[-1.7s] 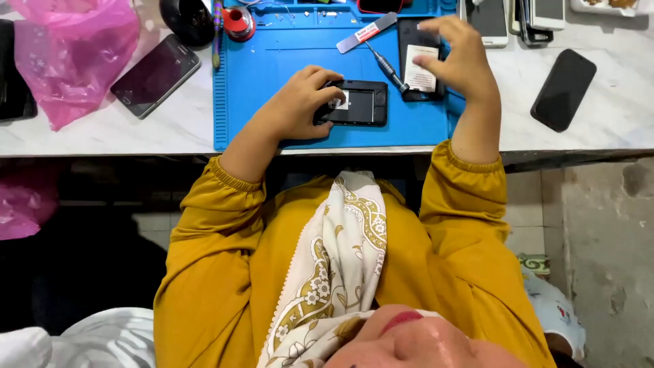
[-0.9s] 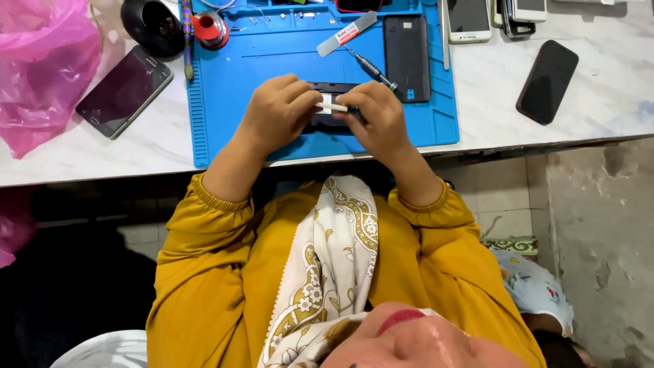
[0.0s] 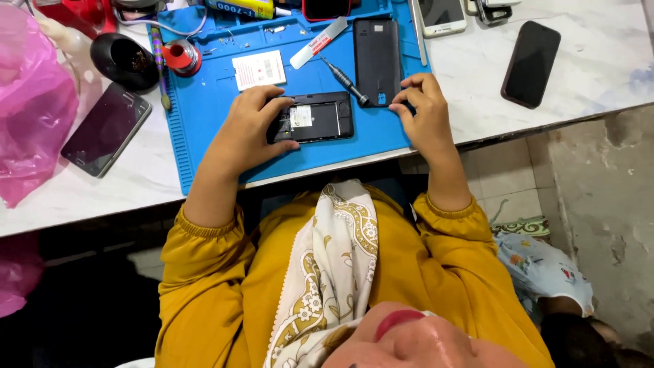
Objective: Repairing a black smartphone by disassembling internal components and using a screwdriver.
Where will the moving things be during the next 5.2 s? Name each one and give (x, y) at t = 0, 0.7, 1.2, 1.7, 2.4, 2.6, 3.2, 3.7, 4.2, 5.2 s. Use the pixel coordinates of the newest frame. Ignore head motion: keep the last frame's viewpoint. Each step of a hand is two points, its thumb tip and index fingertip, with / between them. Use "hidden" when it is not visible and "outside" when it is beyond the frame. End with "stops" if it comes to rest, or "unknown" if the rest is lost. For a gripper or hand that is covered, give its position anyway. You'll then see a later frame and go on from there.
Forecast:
black smartphone body: (311, 118) (289, 132) (273, 136) (259, 145) (183, 169) (183, 169) (245, 133) (251, 119) (268, 116) (258, 144)
black back cover with orange sticker: (377, 62) (385, 134) (369, 120) (304, 99) (278, 128) (268, 135) (270, 129) (271, 121) (279, 119) (283, 129)
pink plastic bag: (35, 107) (35, 107) (35, 107) (35, 107) (35, 107) (35, 107) (35, 107) (35, 107) (35, 107) (65, 159)
left hand: (296, 147)/(291, 102) (297, 149)/(286, 108) (302, 150)/(283, 114) (304, 142)/(287, 110) (291, 137)/(263, 95) (255, 114)/(250, 103) (275, 135)/(268, 121) (275, 136)/(276, 118) (290, 158)/(286, 122) (62, 155)/(50, 149)
right hand: (392, 102)/(396, 102) (455, 128)/(463, 112) (387, 107)/(457, 76) (340, 108)/(362, 45) (344, 142)/(329, 88) (334, 146)/(304, 101) (335, 151)/(307, 100) (333, 148)/(315, 103) (294, 172)/(283, 119) (340, 139)/(317, 84)

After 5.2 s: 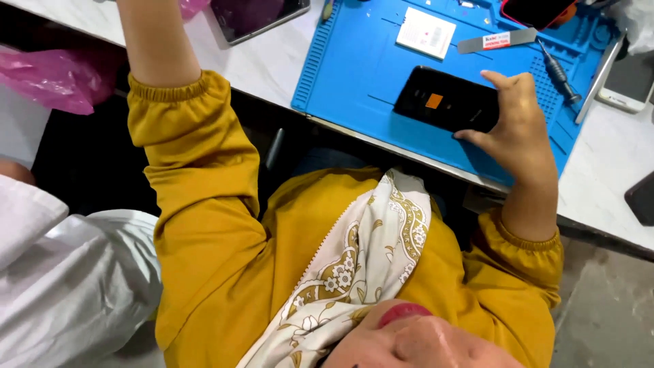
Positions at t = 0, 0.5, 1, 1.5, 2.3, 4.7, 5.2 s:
white phone battery: (425, 33) (425, 33) (425, 33) (425, 33) (379, 9) hidden hidden
black smartphone body: (450, 101) (427, 81) (274, 29) hidden hidden hidden hidden
black back cover with orange sticker: (450, 100) (430, 84) (286, 37) hidden hidden hidden hidden
pink plastic bag: (194, 7) (243, 34) (203, 9) outside (222, 3) outside outside
left hand: (243, 3)/outside (212, 48)/outside outside outside (246, 44)/outside (344, 31)/outside (342, 32)/outside
right hand: (457, 140)/(483, 77) (460, 107)/(465, 101) (334, 40)/(329, 55) outside (384, 18)/(389, 8) unknown

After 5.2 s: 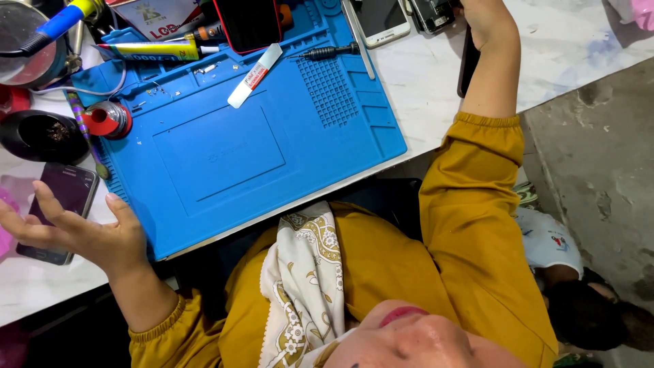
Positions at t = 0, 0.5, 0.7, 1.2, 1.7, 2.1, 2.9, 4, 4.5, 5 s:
small iPhone with exposed internals: hidden hidden hidden (370, 71) (274, 153) (275, 157) (275, 158) (234, 163) (191, 195) (171, 107)
dark blue phone with orange sticker: hidden hidden hidden (359, 33) (305, 90) (336, 68) (398, 25) hidden hidden hidden
black iPhone back cover with white labels: hidden hidden (422, 17) (422, 17) (422, 17) (422, 17) hidden hidden (290, 213) (329, 148)
white smartphone: hidden hidden hidden hidden hidden hidden (406, 28) hidden hidden outside
left hand: (105, 188)/(39, 181) (109, 189)/(44, 180) (110, 190)/(44, 180) (213, 210)/(194, 180) (256, 145)/(273, 125) (259, 152)/(271, 130) (267, 155)/(269, 130) (234, 167)/(210, 142) (194, 198)/(166, 179) (165, 113)/(161, 79)

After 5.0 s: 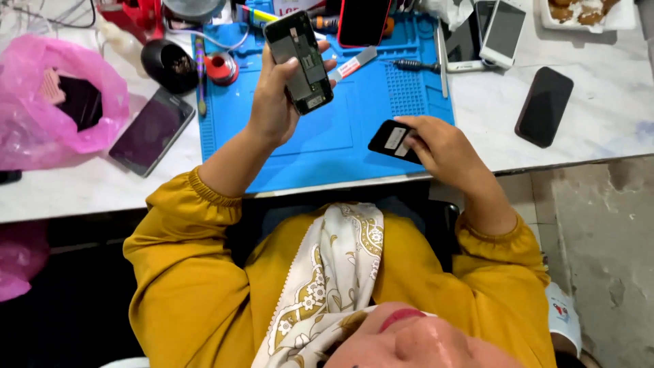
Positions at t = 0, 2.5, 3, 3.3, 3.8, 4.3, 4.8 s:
black precision screwdriver: (413, 65) (413, 65) (410, 66) (395, 63) (358, 56) (353, 75) (356, 62)
small iPhone with exposed internals: (298, 61) (333, 98) (334, 111) (330, 115) (337, 115) (338, 117) (337, 111)
black iPhone back cover with white labels: (399, 141) (367, 112) (355, 68) stops
left hand: (296, 63)/(298, 37) (340, 127)/(315, 84) (342, 139)/(324, 94) (326, 139)/(329, 91) (343, 143)/(331, 92) (333, 144)/(332, 93) (340, 112)/(331, 100)
right hand: (406, 142)/(395, 122) (367, 106)/(354, 98) (427, 69)/(430, 64) unknown

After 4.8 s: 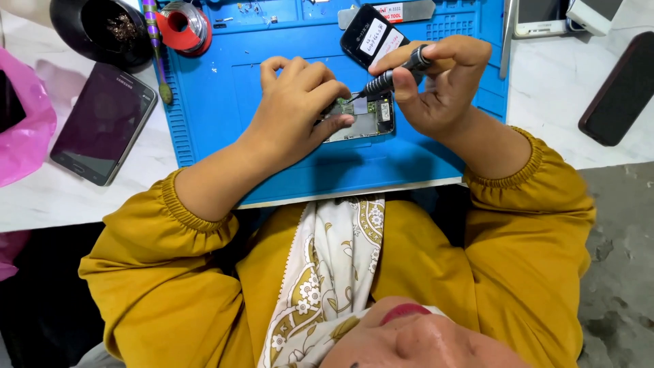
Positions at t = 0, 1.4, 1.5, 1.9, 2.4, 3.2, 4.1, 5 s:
black precision screwdriver: (391, 77) (403, 70) (402, 70) (388, 86) (398, 72) (394, 66) (392, 64) (390, 62)
left hand: (356, 118)/(344, 99) (340, 148)/(349, 97) (340, 147)/(348, 95) (338, 147)/(344, 96) (341, 146)/(348, 98) (339, 146)/(348, 96) (343, 136)/(348, 95) (341, 115)/(341, 96)
right hand: (401, 79)/(429, 60) (364, 92)/(406, 64) (369, 92)/(403, 63) (384, 93)/(378, 83) (367, 90)/(387, 65) (370, 84)/(397, 50) (367, 84)/(396, 48) (371, 80)/(396, 39)

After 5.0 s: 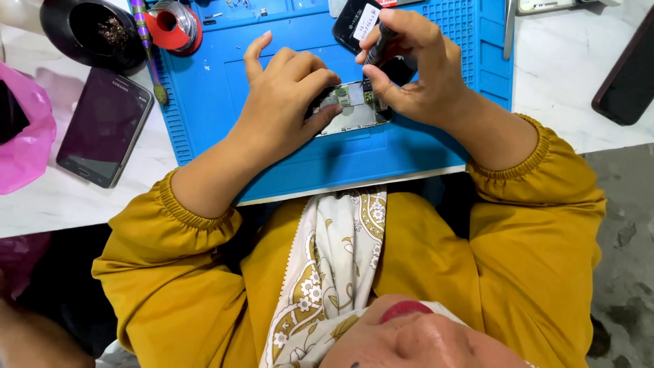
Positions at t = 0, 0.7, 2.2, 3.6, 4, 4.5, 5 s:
black precision screwdriver: (376, 48) (403, 24) (406, 23) (381, 56) (379, 54) (378, 45) (373, 46)
left hand: (336, 107)/(334, 87) (356, 77)/(354, 89) (367, 69)/(365, 70) (308, 60)/(310, 75) (315, 67)/(312, 80) (316, 69)/(313, 82) (327, 59)/(322, 54)
right hand: (364, 69)/(384, 24) (385, 34)/(410, 9) (388, 32)/(415, 6) (364, 82)/(385, 45) (384, 59)/(387, 32) (377, 60)/(392, 24) (360, 69)/(380, 28)

